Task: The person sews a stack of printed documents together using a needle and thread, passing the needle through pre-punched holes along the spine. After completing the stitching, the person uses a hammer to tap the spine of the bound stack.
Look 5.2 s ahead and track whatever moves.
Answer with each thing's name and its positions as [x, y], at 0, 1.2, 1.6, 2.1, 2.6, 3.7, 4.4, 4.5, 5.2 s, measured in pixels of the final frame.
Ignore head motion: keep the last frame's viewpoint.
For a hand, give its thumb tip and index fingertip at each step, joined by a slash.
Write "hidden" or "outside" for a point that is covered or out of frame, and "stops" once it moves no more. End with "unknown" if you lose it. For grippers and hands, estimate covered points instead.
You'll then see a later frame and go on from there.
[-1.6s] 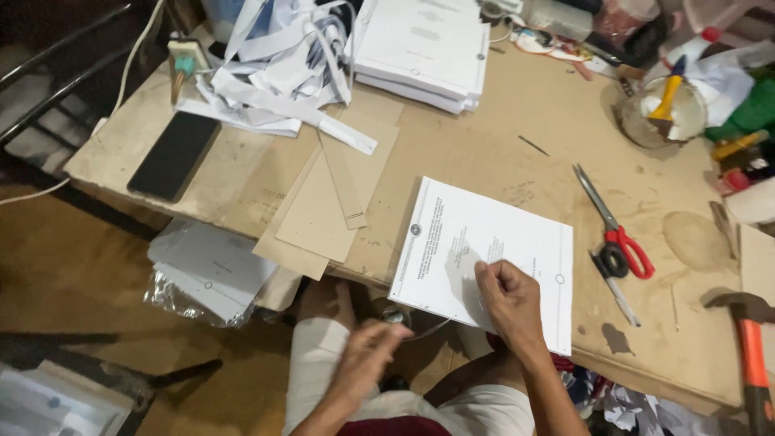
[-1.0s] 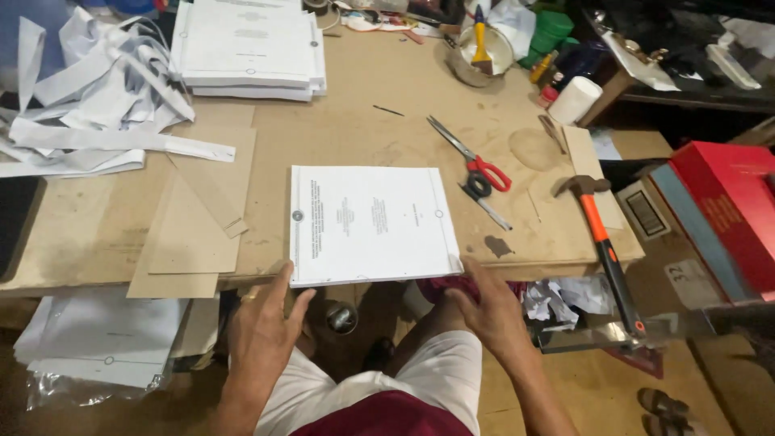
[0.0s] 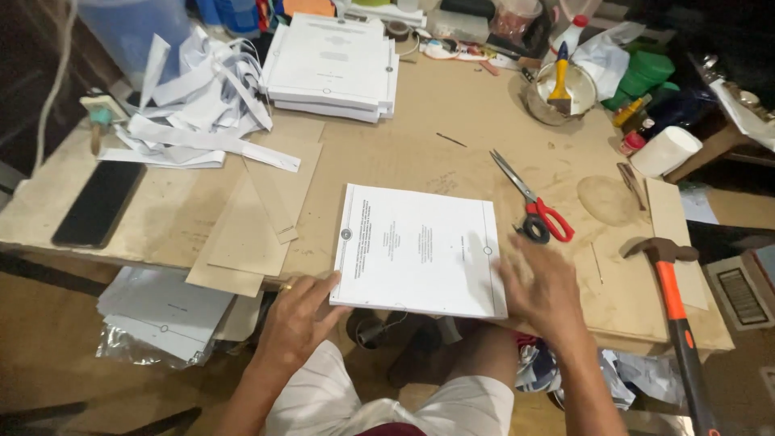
thread-bound stack of printed pages: [418, 251] [418, 251] [418, 251] [418, 251] [418, 251] [426, 284] [460, 213] [466, 213] [474, 215]
left hand: [345, 310]/[338, 273] [320, 327]/[322, 319] [300, 331]/[303, 327] [299, 328]/[304, 323] [325, 322]/[319, 303] [351, 281]/[358, 247] [387, 207]/[377, 194] [393, 210]/[381, 197] [387, 216]/[368, 173]
right hand: [492, 266]/[504, 238] [410, 360]/[405, 354] [412, 369]/[410, 359] [407, 361]/[408, 352] [503, 342]/[499, 335] [518, 302]/[511, 276] [506, 244]/[515, 245] [511, 240]/[521, 240] [526, 238]/[533, 225]

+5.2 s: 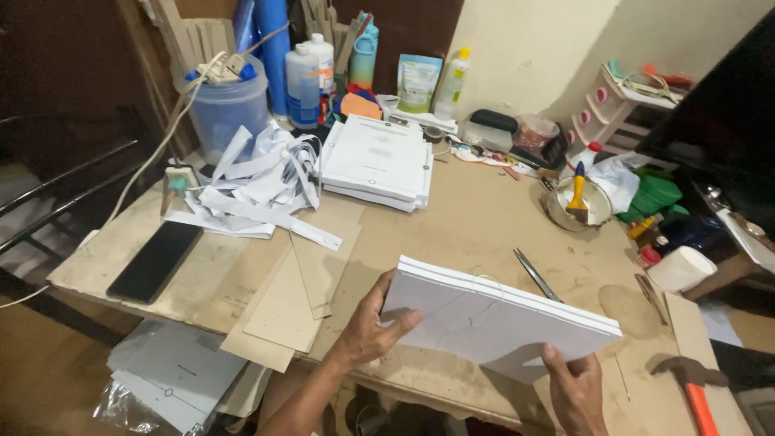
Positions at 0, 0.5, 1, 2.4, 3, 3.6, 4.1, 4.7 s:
thread-bound stack of printed pages: [496, 319] [489, 317] [492, 320] [448, 318] [445, 318] stops
claw hammer with orange and black handle: [701, 409] [701, 409] [701, 409] [701, 409] [701, 409] [698, 406] [595, 421] [554, 412]
left hand: [419, 314]/[401, 268] [412, 317]/[390, 279] [389, 320]/[388, 321] [383, 331]/[364, 305] [379, 343]/[367, 317] [451, 345]/[446, 310] [461, 364]/[453, 316] [461, 364]/[451, 317]
right hand: [546, 348]/[552, 333] [537, 350]/[536, 355] [547, 361]/[556, 389] [531, 401]/[531, 377] [524, 407]/[537, 376] [698, 414]/[687, 426] outside/[586, 421] outside/[553, 409]

